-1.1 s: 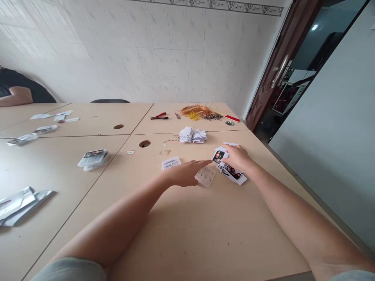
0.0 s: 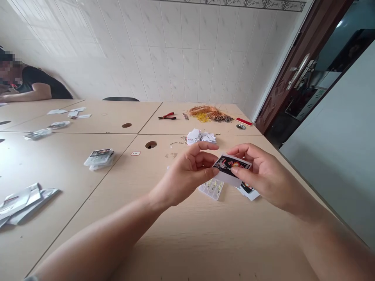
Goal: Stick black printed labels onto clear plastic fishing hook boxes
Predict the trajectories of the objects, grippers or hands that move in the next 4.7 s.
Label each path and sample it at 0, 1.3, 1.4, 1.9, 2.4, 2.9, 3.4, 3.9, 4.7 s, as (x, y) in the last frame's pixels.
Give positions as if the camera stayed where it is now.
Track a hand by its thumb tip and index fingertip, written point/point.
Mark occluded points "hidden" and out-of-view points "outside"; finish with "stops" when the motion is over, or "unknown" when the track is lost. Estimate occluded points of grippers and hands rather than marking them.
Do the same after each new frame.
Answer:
black printed label: (232, 166) (240, 191) (240, 193) (239, 192) (237, 190) (239, 193) (238, 191) (239, 190) (233, 169)
white label backing paper: (229, 179) (227, 201) (227, 202) (226, 201) (225, 198) (227, 202) (226, 200) (225, 202) (230, 187)
left hand: (223, 169)/(218, 151) (227, 175)/(231, 174) (227, 175)/(231, 175) (228, 177)/(234, 177) (226, 178)/(234, 177) (227, 177)/(234, 176) (226, 176)/(229, 170) (225, 175)/(226, 168) (226, 179)/(227, 173)
right hand: (230, 165)/(226, 156) (239, 177)/(238, 175) (239, 176)/(240, 176) (239, 176)/(242, 177) (243, 174)/(243, 181) (245, 170)/(241, 175) (245, 167)/(248, 179) (247, 168)/(246, 177) (235, 179)/(233, 182)

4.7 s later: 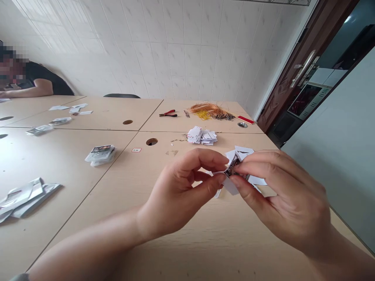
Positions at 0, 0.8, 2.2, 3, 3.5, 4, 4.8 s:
clear plastic fishing hook box: hidden hidden (211, 190) (211, 190) (211, 190) (214, 186) (226, 171)
black printed label: (233, 166) (231, 175) (222, 162) (230, 168) (232, 171) (250, 148) (265, 233)
white label backing paper: (230, 185) hidden (218, 177) (212, 167) (215, 165) (236, 157) (251, 246)
left hand: (226, 176)/(228, 171) (222, 181)/(234, 171) (212, 157)/(210, 151) (230, 173)/(231, 154) (230, 168)/(236, 166) (216, 201)/(222, 170) (214, 175)/(229, 150)
right hand: (235, 177)/(233, 179) (240, 177)/(235, 182) (236, 176)/(238, 183) (231, 164)/(229, 152) (236, 161)/(237, 161) (248, 145)/(263, 144) (262, 205)/(268, 228)

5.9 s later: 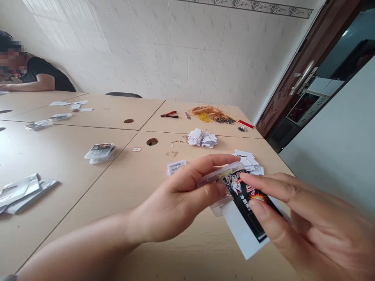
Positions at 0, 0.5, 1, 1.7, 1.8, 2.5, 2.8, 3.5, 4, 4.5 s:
black printed label: (249, 201) (247, 200) (247, 200) (246, 200) (246, 200) (246, 199) (246, 200) (245, 199) (244, 199) (238, 199)
white label backing paper: (241, 230) (239, 228) (238, 228) (236, 226) (236, 226) (235, 226) (235, 226) (234, 225) (233, 226) (226, 222)
left hand: (230, 183)/(244, 161) (228, 182)/(244, 159) (231, 180)/(249, 159) (232, 179)/(251, 163) (232, 179)/(251, 162) (232, 176)/(249, 162) (233, 177)/(248, 162) (230, 176)/(249, 162) (236, 181)/(248, 161) (230, 170)/(230, 171)
right hand: (254, 191)/(240, 179) (252, 194)/(238, 179) (252, 190)/(239, 178) (250, 191)/(236, 178) (250, 191)/(235, 177) (251, 192)/(237, 177) (251, 194)/(237, 180) (247, 191)/(238, 168) (246, 191)/(245, 181) (238, 198)/(238, 179)

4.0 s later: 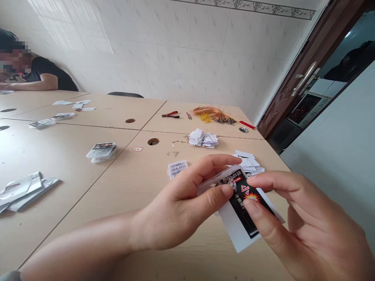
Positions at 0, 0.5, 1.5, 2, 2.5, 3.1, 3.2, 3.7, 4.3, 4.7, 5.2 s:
clear plastic fishing hook box: (224, 187) (222, 188) (217, 188) (218, 190) (213, 186) (215, 188) (214, 187) (209, 178) (208, 177) (151, 182) (122, 176)
black printed label: (246, 201) (239, 200) (217, 179) (218, 182) (211, 178) (215, 180) (213, 177) (209, 171) (209, 170) (152, 178) (123, 170)
white label backing paper: (234, 227) (227, 223) (235, 203) (245, 206) (242, 203) (253, 200) (251, 201) (234, 211) (237, 215) (224, 241) (222, 227)
left hand: (238, 182)/(249, 162) (231, 171)/(231, 171) (239, 175)/(230, 175) (243, 182)/(227, 173) (237, 179)/(213, 171) (236, 184)/(216, 165) (234, 180)/(214, 164) (226, 173)/(213, 160) (222, 161)/(215, 156) (161, 173)/(156, 162) (135, 177)/(126, 156)
right hand: (248, 192)/(246, 182) (240, 200)/(239, 180) (247, 191)/(243, 174) (254, 188)/(247, 177) (258, 190)/(250, 181) (256, 189)/(248, 180) (260, 192)/(249, 185) (245, 198)/(226, 191) (253, 200)/(233, 190) (226, 217)/(213, 220) (220, 212)/(214, 207)

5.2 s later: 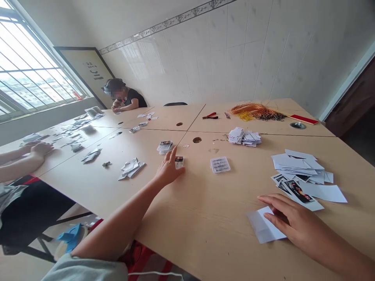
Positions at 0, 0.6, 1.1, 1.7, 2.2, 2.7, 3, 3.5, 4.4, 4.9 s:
clear plastic fishing hook box: (178, 163) (166, 143) stops
clear plastic fishing hook box: (220, 165) (220, 165) (220, 163) (219, 165) (219, 165) (219, 165) (220, 165) (224, 170) (246, 201) (246, 201)
black printed label: (178, 159) (166, 140) stops
white label backing paper: (265, 225) (270, 221) (271, 211) (255, 153) stops
black printed label: hidden hidden hidden hidden hidden hidden (304, 170) (301, 155) (294, 189) (277, 182)
left hand: (185, 165)/(178, 150) (175, 139)/(171, 130) (223, 169)/(222, 156) (222, 169)/(221, 154) (221, 168)/(220, 153) (220, 167)/(219, 154) (220, 168)/(219, 153) (224, 175)/(224, 156) (285, 188)/(283, 160) (273, 173)/(265, 158)
right hand: (263, 208)/(255, 203) (264, 208)/(254, 200) (269, 199)/(264, 204) (286, 150)/(289, 142) (287, 169)/(288, 162) (291, 170)/(293, 163) (291, 171)/(293, 165) (304, 161)/(306, 155) (322, 199)/(299, 156) (294, 194)/(274, 151)

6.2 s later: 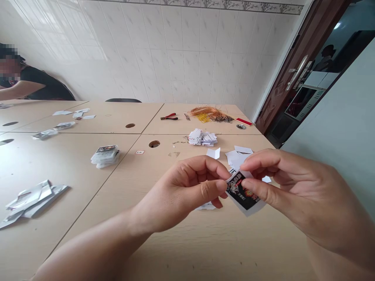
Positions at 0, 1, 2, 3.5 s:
black printed label: (243, 191) (234, 177) (231, 180) (225, 178)
left hand: (234, 179)/(236, 186) (236, 180)/(233, 187) (239, 178)/(231, 188) (225, 164)/(219, 177)
right hand: (238, 177)/(238, 176) (243, 178)/(240, 186) (238, 180)/(236, 190) (238, 179)/(231, 185)

